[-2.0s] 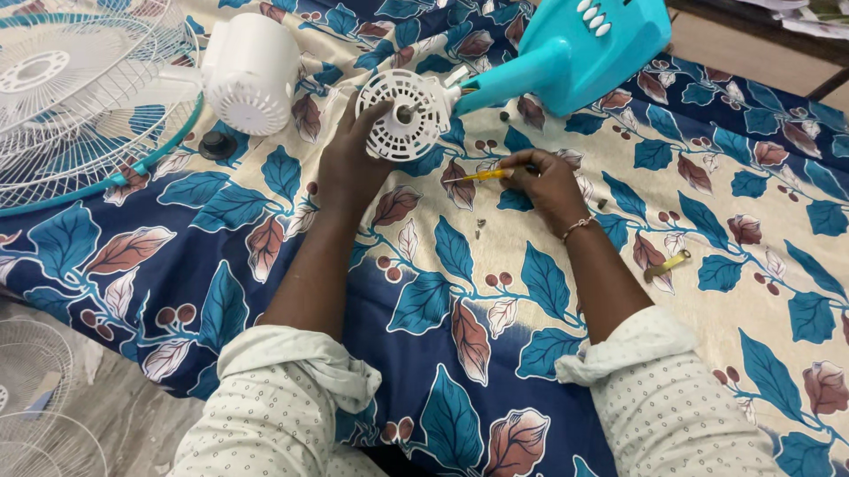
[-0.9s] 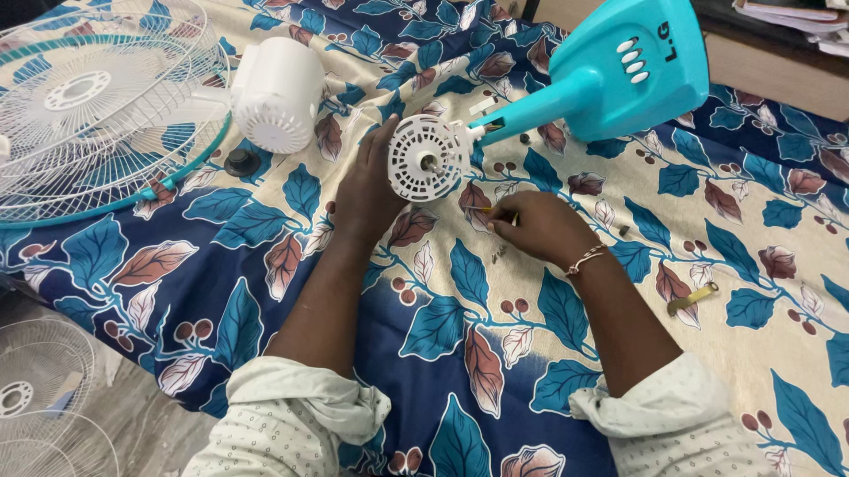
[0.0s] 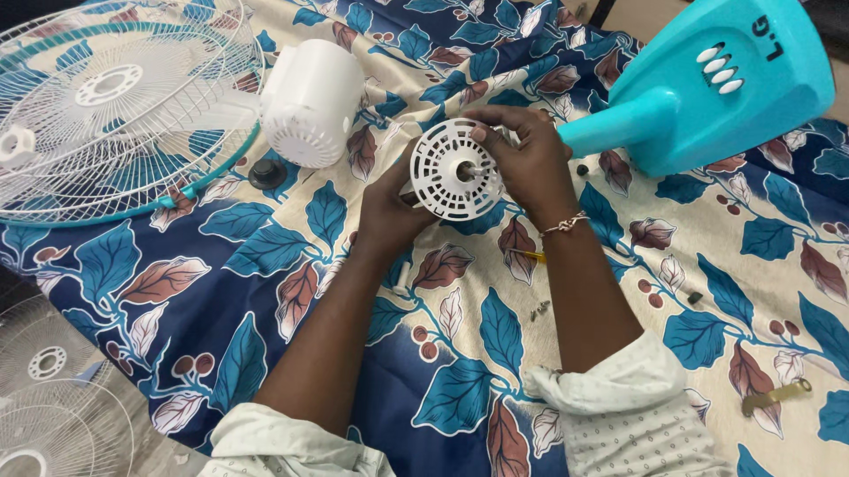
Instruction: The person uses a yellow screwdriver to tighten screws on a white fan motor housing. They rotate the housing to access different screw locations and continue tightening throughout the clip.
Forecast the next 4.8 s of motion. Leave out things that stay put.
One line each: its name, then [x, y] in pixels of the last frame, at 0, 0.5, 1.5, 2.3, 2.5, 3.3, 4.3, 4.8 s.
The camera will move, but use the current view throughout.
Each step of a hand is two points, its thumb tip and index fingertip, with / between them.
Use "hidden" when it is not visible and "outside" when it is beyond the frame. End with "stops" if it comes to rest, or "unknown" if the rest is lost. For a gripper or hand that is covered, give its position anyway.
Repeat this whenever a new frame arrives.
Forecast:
small metal screw: hidden hidden hidden hidden hidden [532, 300] [451, 145] [451, 144]
left hand: [453, 209]/[421, 138] [446, 207]/[421, 136] [435, 155]/[436, 127] [444, 150]/[447, 142] [441, 152]/[443, 141] stops
right hand: [471, 134]/[469, 117] [468, 132]/[466, 110] [465, 139]/[464, 118] [490, 149]/[497, 119] [523, 175]/[533, 167] [537, 294]/[542, 297] [454, 147]/[454, 140] [452, 154]/[461, 145]

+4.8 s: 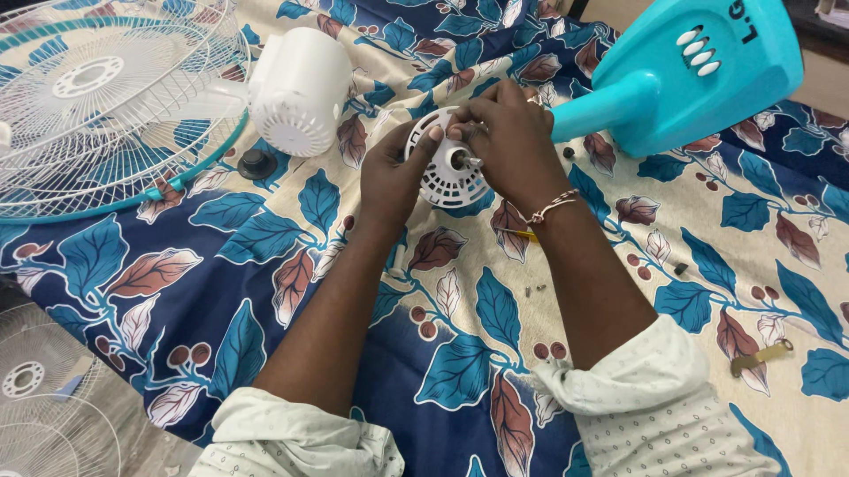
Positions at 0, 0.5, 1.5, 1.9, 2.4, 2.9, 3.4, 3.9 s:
yellow screwdriver: [525, 235] [525, 235] [525, 235] [525, 235] [530, 249] [525, 143] [503, 152] [496, 149]
right hand: [452, 134]/[461, 126] [448, 134]/[460, 127] [456, 132]/[460, 119] [497, 157]/[512, 150] [544, 250]/[540, 237] [525, 138]/[518, 121] [493, 146]/[491, 126] [488, 144]/[488, 127]

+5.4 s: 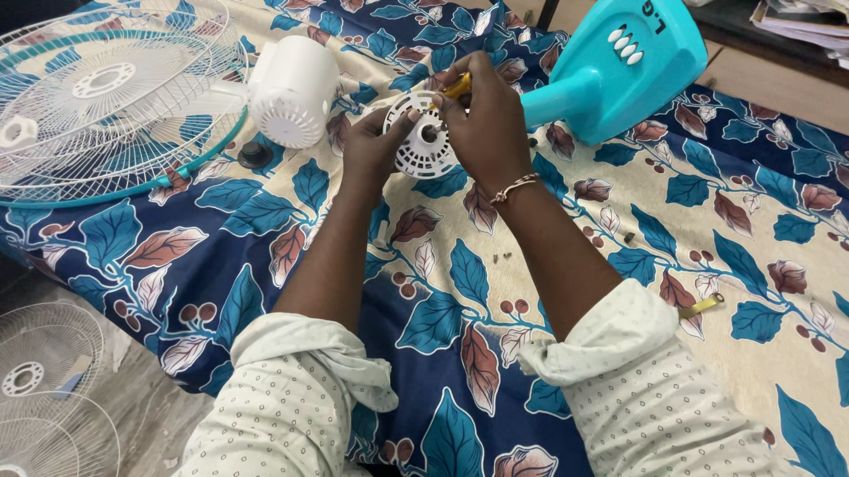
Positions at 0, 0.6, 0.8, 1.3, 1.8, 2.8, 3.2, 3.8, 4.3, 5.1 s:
yellow screwdriver: [455, 89] [447, 79] [449, 81] [442, 80] [444, 86] [445, 77] [454, 91] [470, 111] [464, 89] [454, 81]
right hand: [432, 94]/[451, 79] [441, 82]/[454, 51] [443, 86]/[450, 39] [428, 83]/[434, 36] [446, 78]/[445, 44] [432, 89]/[439, 49] [452, 89]/[462, 69] [452, 106]/[467, 98] [440, 89]/[466, 67] [447, 75]/[463, 54]

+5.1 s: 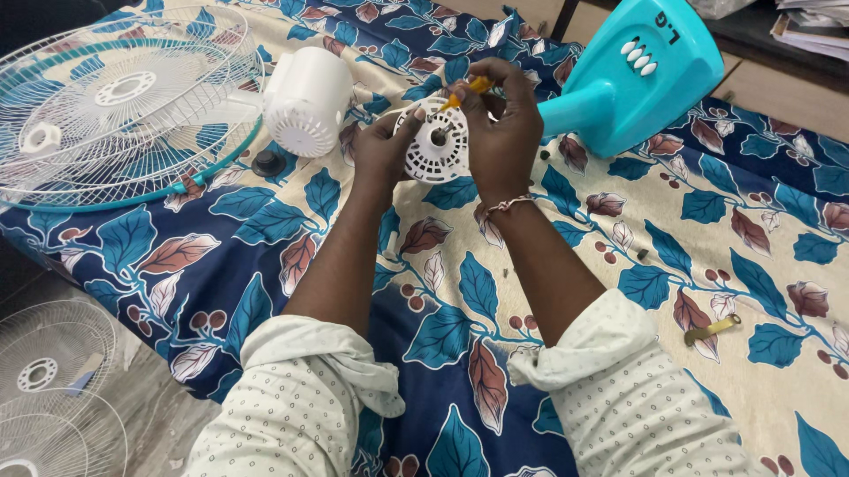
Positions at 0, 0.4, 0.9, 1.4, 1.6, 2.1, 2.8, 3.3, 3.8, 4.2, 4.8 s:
right hand: [457, 88]/[473, 68] [465, 91]/[482, 64] [462, 102]/[473, 78] [466, 96]/[474, 69] [456, 94]/[467, 69] [446, 95]/[455, 55] [445, 95]/[458, 58] [442, 90]/[448, 59] [452, 84]/[466, 43] [447, 85]/[457, 52] [455, 103]/[474, 76]

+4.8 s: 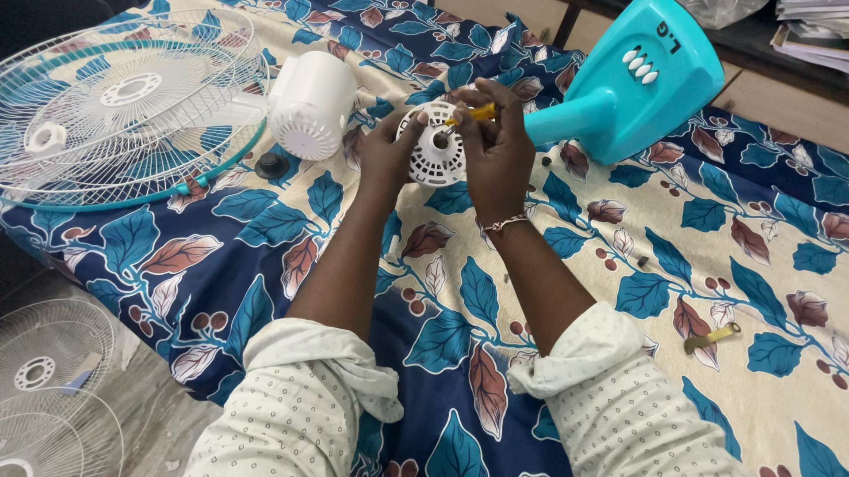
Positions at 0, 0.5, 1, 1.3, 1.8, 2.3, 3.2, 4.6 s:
yellow screwdriver: [472, 114] [472, 109] [454, 78] [451, 75] [460, 77] [456, 75] [456, 89] [463, 93]
left hand: [423, 120]/[421, 121] [427, 116]/[430, 100] [425, 117]/[427, 101] [425, 111]/[431, 89] stops
right hand: [460, 110]/[479, 85] [459, 106]/[475, 83] [450, 82]/[459, 32] [437, 87]/[448, 42] [451, 81]/[471, 40] [453, 79]/[469, 35] [453, 89]/[463, 58] [457, 98]/[476, 66]

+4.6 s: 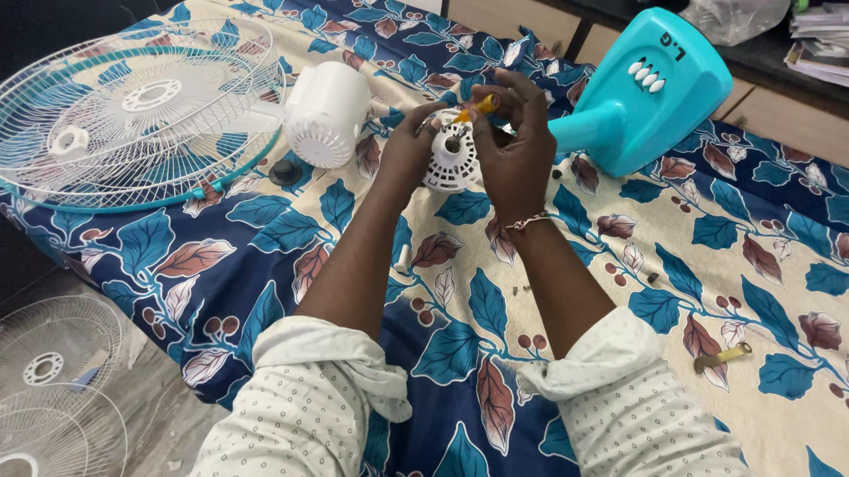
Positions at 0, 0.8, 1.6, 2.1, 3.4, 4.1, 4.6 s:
yellow screwdriver: [478, 109] [467, 97] [477, 90] [465, 106] [472, 101] [471, 90] [475, 99]
right hand: [471, 113]/[491, 83] [453, 105]/[466, 69] [476, 89]/[488, 46] [459, 116]/[467, 79] [461, 109]/[473, 72] [473, 89]/[486, 42] [475, 101]/[481, 57]

